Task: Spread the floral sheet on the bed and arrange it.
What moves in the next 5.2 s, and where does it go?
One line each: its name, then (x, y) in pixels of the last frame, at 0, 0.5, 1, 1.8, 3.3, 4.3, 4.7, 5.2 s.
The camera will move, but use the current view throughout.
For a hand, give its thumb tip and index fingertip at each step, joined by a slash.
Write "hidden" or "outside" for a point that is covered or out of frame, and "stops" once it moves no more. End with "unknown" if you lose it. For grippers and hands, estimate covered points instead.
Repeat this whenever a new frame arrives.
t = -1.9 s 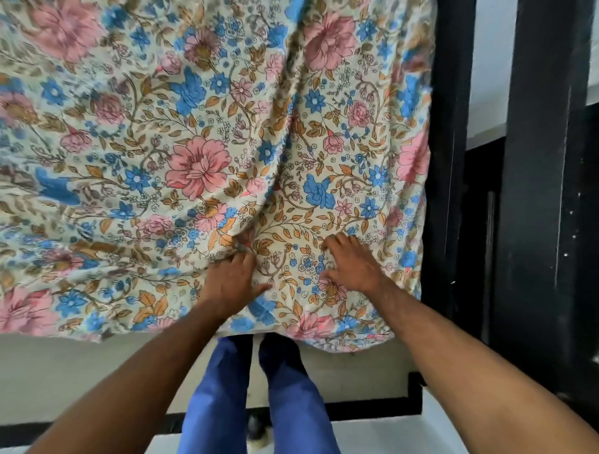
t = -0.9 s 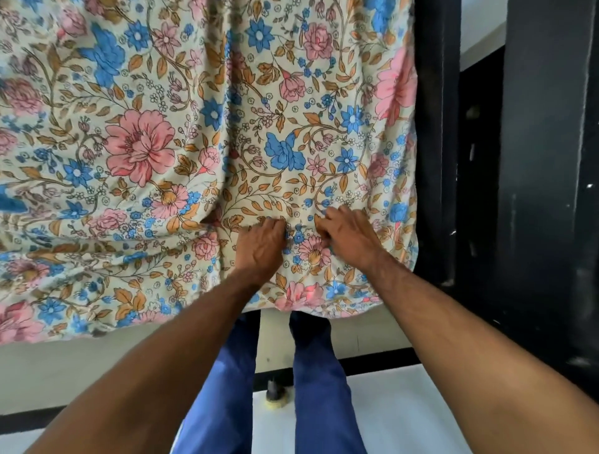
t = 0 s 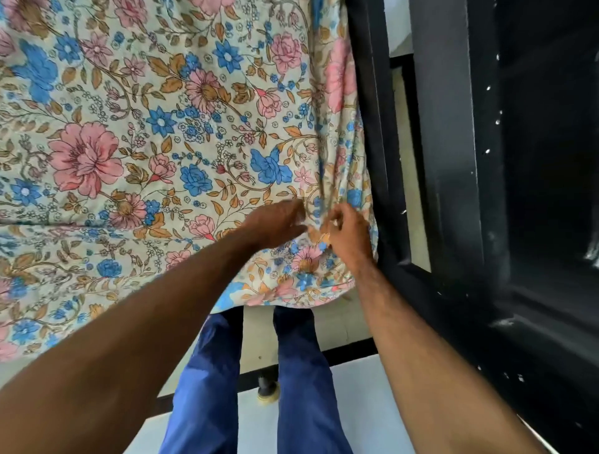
floral bed sheet: (178, 140) (206, 145) (232, 139) (246, 152) (281, 173) (264, 192) (260, 189) (190, 204)
left hand: (307, 231)/(301, 219) (321, 252)/(328, 242) (340, 260)/(359, 243) (349, 276)/(380, 260) (370, 272)/(379, 260) (328, 280)/(351, 273) (321, 285)/(351, 273) (212, 308)/(234, 275)
right hand: (333, 227)/(332, 220) (332, 271)/(343, 275) (347, 275)/(351, 282) (364, 286)/(359, 286) (356, 276)/(349, 261) (317, 287)/(305, 267) (276, 291)/(265, 281) (246, 299)/(232, 282)

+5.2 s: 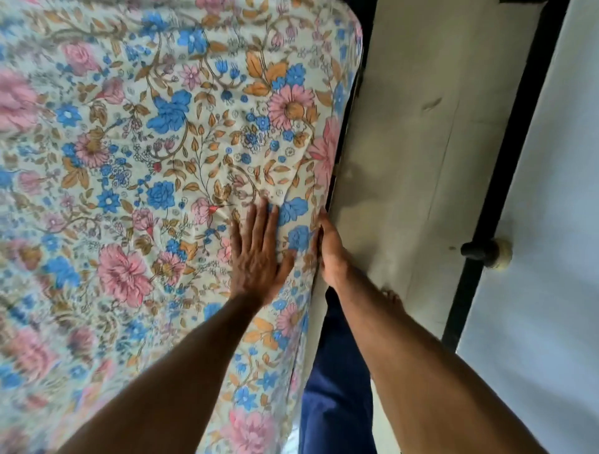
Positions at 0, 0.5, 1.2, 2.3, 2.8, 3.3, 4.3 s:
floral bed sheet: (159, 206) (161, 263) (181, 278) (190, 307) (176, 372) (185, 420) (181, 410)
left hand: (294, 246)/(269, 206) (293, 250)/(266, 245) (318, 298)/(310, 286) (291, 379)/(278, 370) (273, 428)/(280, 411) outside/(278, 436) outside
right hand: (319, 212)/(297, 219) (304, 262)/(309, 264) (321, 301)/(313, 300) (409, 324)/(420, 318) (285, 441)/(290, 422) (296, 439)/(296, 434) (366, 426)/(375, 413)

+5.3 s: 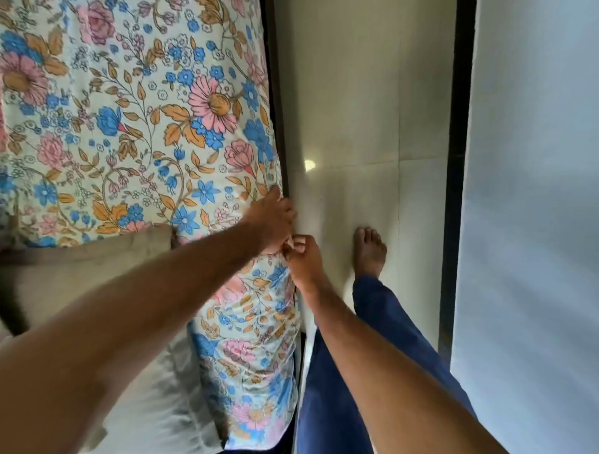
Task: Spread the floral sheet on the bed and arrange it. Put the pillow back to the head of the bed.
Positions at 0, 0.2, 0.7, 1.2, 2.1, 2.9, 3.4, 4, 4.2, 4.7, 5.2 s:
floral bed sheet: (159, 159) (177, 175) (173, 170) (192, 190) (232, 301) (231, 281) (238, 321) (158, 54) stops
left hand: (275, 239)/(280, 225) (276, 244)/(288, 228) (290, 262)/(274, 254) (287, 275)/(278, 263) (289, 341)/(300, 330) (295, 370)/(283, 356) (298, 396)/(291, 379) outside outside outside outside
right hand: (278, 246)/(279, 245) (283, 252)/(291, 256) (356, 251)/(358, 238) (372, 259)/(372, 261) (283, 365)/(281, 359) (304, 362)/(303, 347) (298, 387)/(297, 379) outside outside outside outside

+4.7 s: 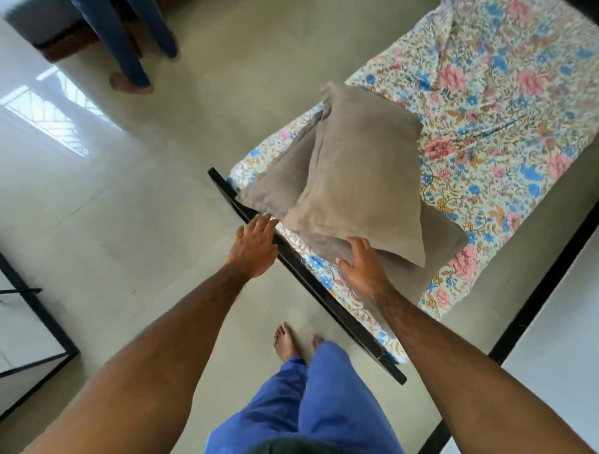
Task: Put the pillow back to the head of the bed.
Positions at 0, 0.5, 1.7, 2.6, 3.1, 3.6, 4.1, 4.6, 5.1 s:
floral bed sheet: (477, 131) (477, 131) (477, 131) (477, 131) (477, 131) (477, 131) (477, 131) (477, 131) (463, 40)
beige pillow: (360, 173) (365, 174) outside outside outside outside outside outside outside
left hand: (273, 245)/(274, 218) (280, 178)/(289, 161) outside outside outside outside outside outside outside/(435, 8)
right hand: (338, 258)/(346, 240) (330, 199)/(335, 220) outside outside outside outside outside outside/(511, 4) (406, 24)/(420, 32)

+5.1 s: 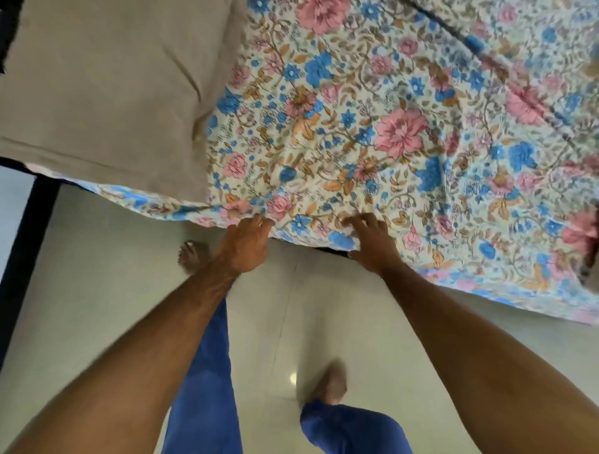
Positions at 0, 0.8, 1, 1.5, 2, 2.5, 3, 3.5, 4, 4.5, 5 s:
floral bed sheet: (402, 136) (397, 172) (395, 196) (383, 219) (396, 212) (395, 213) (376, 212) (374, 212) (379, 199) (372, 202) (325, 188)
left hand: (259, 249)/(268, 225) (286, 228)/(276, 227) (294, 245)/(280, 243) (316, 266)/(309, 255) (338, 244)/(331, 232) (336, 250)/(332, 241) (271, 245)/(271, 240) (249, 225)/(262, 226) (238, 208)/(259, 195) (239, 210)/(250, 206) (153, 194)/(169, 189)
right hand: (353, 255)/(346, 225) (348, 233)/(353, 233) (352, 242)/(358, 246) (365, 281)/(361, 277) (427, 271)/(437, 271) (405, 289)/(407, 286) (334, 265)/(332, 251) (378, 255)/(363, 241) (387, 251)/(364, 222) (357, 246)/(353, 234) (281, 223)/(278, 211)

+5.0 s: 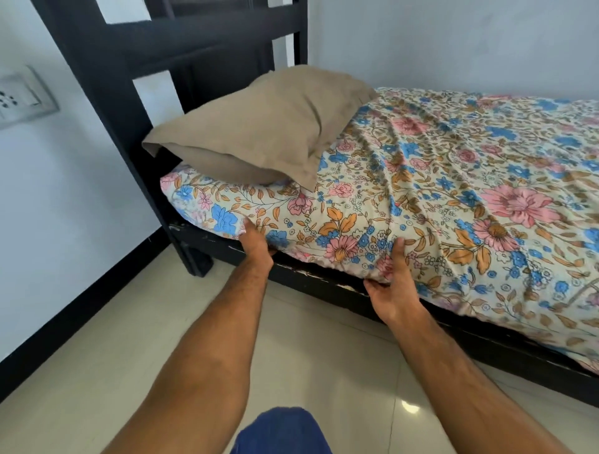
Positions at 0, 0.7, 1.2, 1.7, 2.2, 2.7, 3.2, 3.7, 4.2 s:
floral bed sheet: (449, 201) (528, 218) (582, 233) (562, 239) outside outside outside outside outside
left hand: (248, 217)/(260, 226) (446, 271)/(433, 254) outside outside outside outside outside outside unknown
right hand: (393, 239)/(381, 250) outside unknown

